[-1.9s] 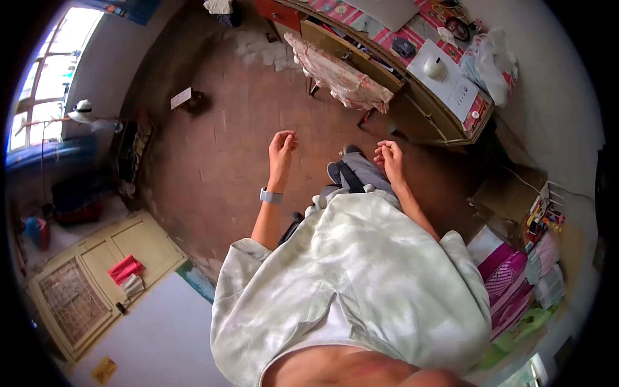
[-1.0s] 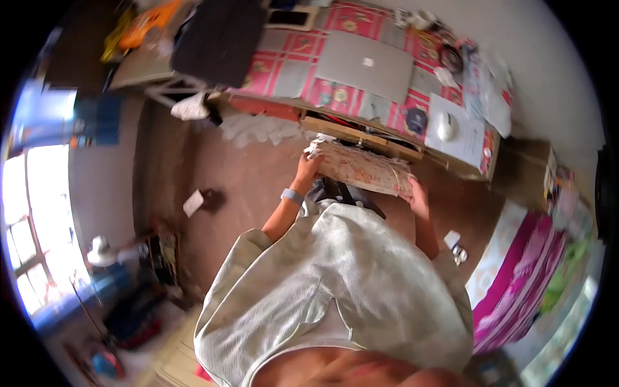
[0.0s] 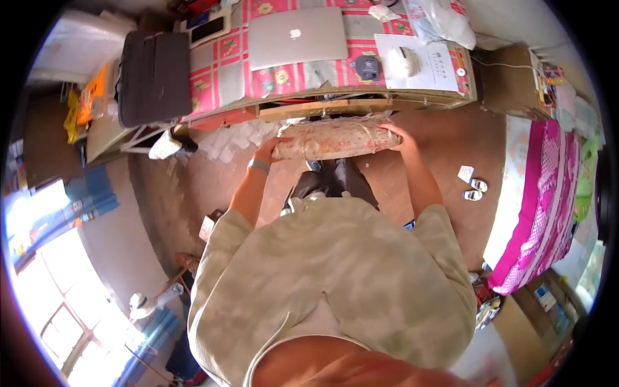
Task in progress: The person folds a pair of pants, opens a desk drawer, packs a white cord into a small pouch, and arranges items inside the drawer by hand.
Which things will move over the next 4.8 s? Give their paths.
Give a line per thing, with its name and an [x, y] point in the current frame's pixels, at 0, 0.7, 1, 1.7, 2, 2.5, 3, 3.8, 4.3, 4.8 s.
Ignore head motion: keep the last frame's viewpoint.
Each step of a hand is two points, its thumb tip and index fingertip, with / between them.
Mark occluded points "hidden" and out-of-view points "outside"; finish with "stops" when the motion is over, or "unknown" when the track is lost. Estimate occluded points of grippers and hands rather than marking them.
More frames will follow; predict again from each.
chair with floral cover: [336, 138] [329, 152] [323, 169] [329, 201] [332, 204] [335, 197] stops
black pants: hidden [330, 132] [330, 132] [330, 132] [330, 132] [301, 159] [304, 163] [300, 282] [300, 232] [305, 162]
left hand: [291, 140]/[293, 136] [282, 154]/[287, 150] [279, 180]/[283, 176] [292, 228]/[293, 221] [279, 209]/[276, 214] [308, 164]/[304, 163] [329, 193]/[329, 190] [312, 282]/[305, 282] [283, 269]/[278, 268] [198, 221]/[192, 214]
right hand: [384, 150]/[377, 126] [382, 141]/[377, 142] [372, 173]/[367, 174] [370, 224]/[371, 218] [371, 207]/[379, 202] [305, 142]/[294, 138] [357, 167]/[355, 166] [354, 211]/[365, 197] [338, 189]/[337, 179] [410, 163]/[413, 153]

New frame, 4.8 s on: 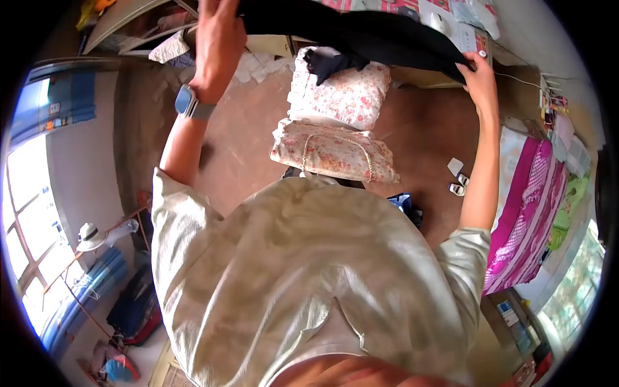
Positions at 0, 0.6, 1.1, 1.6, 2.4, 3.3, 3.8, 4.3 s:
black pants: [358, 34] [328, 146] [353, 80] [427, 75] [329, 152] [352, 148] [352, 139] [368, 96]
left hand: [236, 20]/outside [257, 165]/[255, 152] [181, 31]/[191, 11] outside [242, 176]/[256, 166] [353, 141]/[362, 127] [366, 134]/[357, 104] [336, 105]/[333, 93]
right hand: [456, 63]/[458, 59] [381, 197]/[385, 189] [502, 87]/[502, 72] [551, 152]/[542, 122] [417, 205]/[413, 195] [375, 149]/[372, 123] [375, 122]/[377, 104] [415, 83]/[403, 64]

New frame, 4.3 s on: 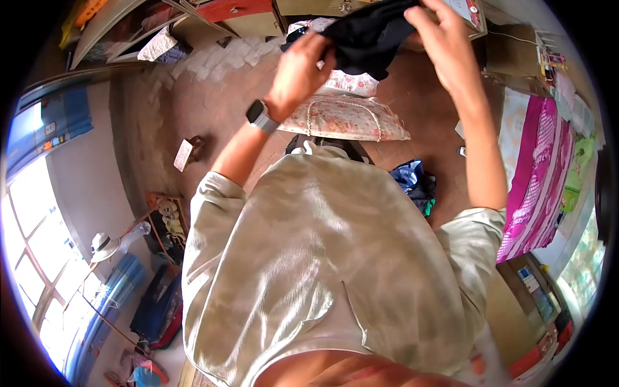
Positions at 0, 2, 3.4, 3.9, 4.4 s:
black pants: [366, 41] outside [348, 127] stops

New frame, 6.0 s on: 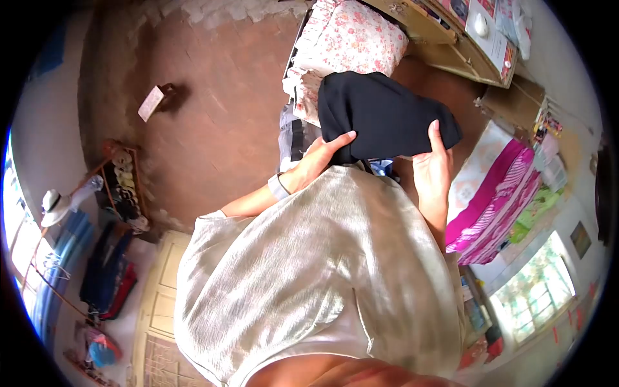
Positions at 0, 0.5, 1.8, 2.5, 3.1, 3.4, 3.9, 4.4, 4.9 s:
black pants: [382, 116] [420, 88] [343, 35] [352, 54] stops
wooden desk drawer: [471, 60] [471, 60] [471, 60] [471, 60] [479, 64] [475, 60] [467, 67] stops
left hand: [354, 130]/[358, 130] [402, 105]/[422, 117] [365, 78]/[363, 78] [404, 72]/[405, 71] [466, 61]/[462, 61] [467, 60]/[463, 61] [458, 70]/[457, 70] [432, 80]/[435, 80] [424, 59]/[429, 55]
right hand: [436, 123]/[429, 112] [482, 122]/[469, 108] [402, 33]/[397, 35] [436, 58]/[432, 59] [467, 62]/[462, 61] [463, 61]/[456, 61] [453, 71]/[446, 72] [456, 82]/[448, 83] [460, 82]/[454, 81]

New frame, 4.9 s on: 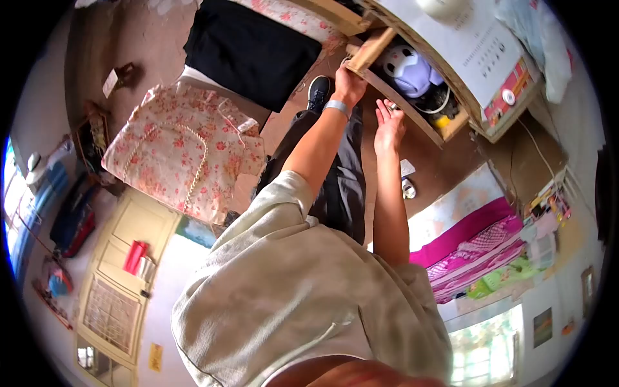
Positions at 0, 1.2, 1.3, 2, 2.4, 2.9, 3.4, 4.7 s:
wooden desk drawer: [408, 85] [404, 96] [402, 97] [395, 98] [394, 101] [388, 99] [397, 109] [397, 109]
yellow knitted item: hidden [484, 157] [484, 157] [484, 157] [484, 157] [484, 157] [428, 129] [502, 94]
left hand: [348, 60]/[360, 53] [338, 87]/[344, 78] [340, 94]/[341, 79] [327, 107]/[331, 93] [321, 115]/[324, 99] [315, 109]/[317, 97] [308, 84]/[312, 81] [486, 33]/[478, 24]
right hand: [397, 106]/[388, 102] [383, 124]/[374, 120] [383, 124]/[373, 121] [368, 133]/[360, 129] [361, 139]/[356, 135] [360, 140]/[353, 136] [413, 123]/[425, 99] [504, 74]/[514, 61]

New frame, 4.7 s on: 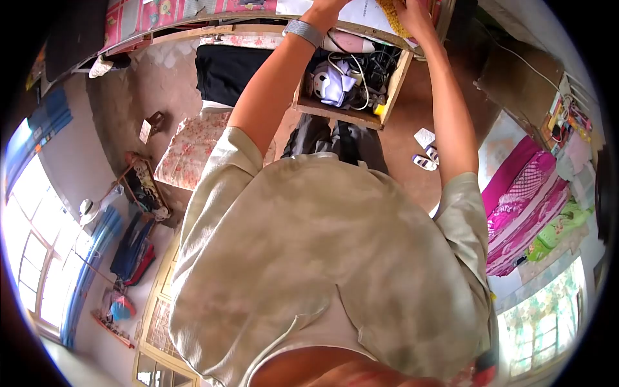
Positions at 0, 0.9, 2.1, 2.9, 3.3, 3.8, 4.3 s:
yellow knitted item: [393, 15] [405, 25] stops
small purple pouch: [332, 83] [336, 81] [316, 79] [320, 78] [318, 82] stops
left hand: outside [330, 88]/[319, 87] [288, 65]/[284, 60] [313, 79]/[302, 67] [303, 97]/[298, 89] [296, 90]/[293, 86] [298, 86]/[294, 81]
right hand: [391, 0]/outside [349, 90]/[354, 84] [319, 96]/[316, 86] [325, 98]/[319, 88] [323, 95]/[331, 86] [362, 96]/[366, 92] [366, 92]/[369, 88]

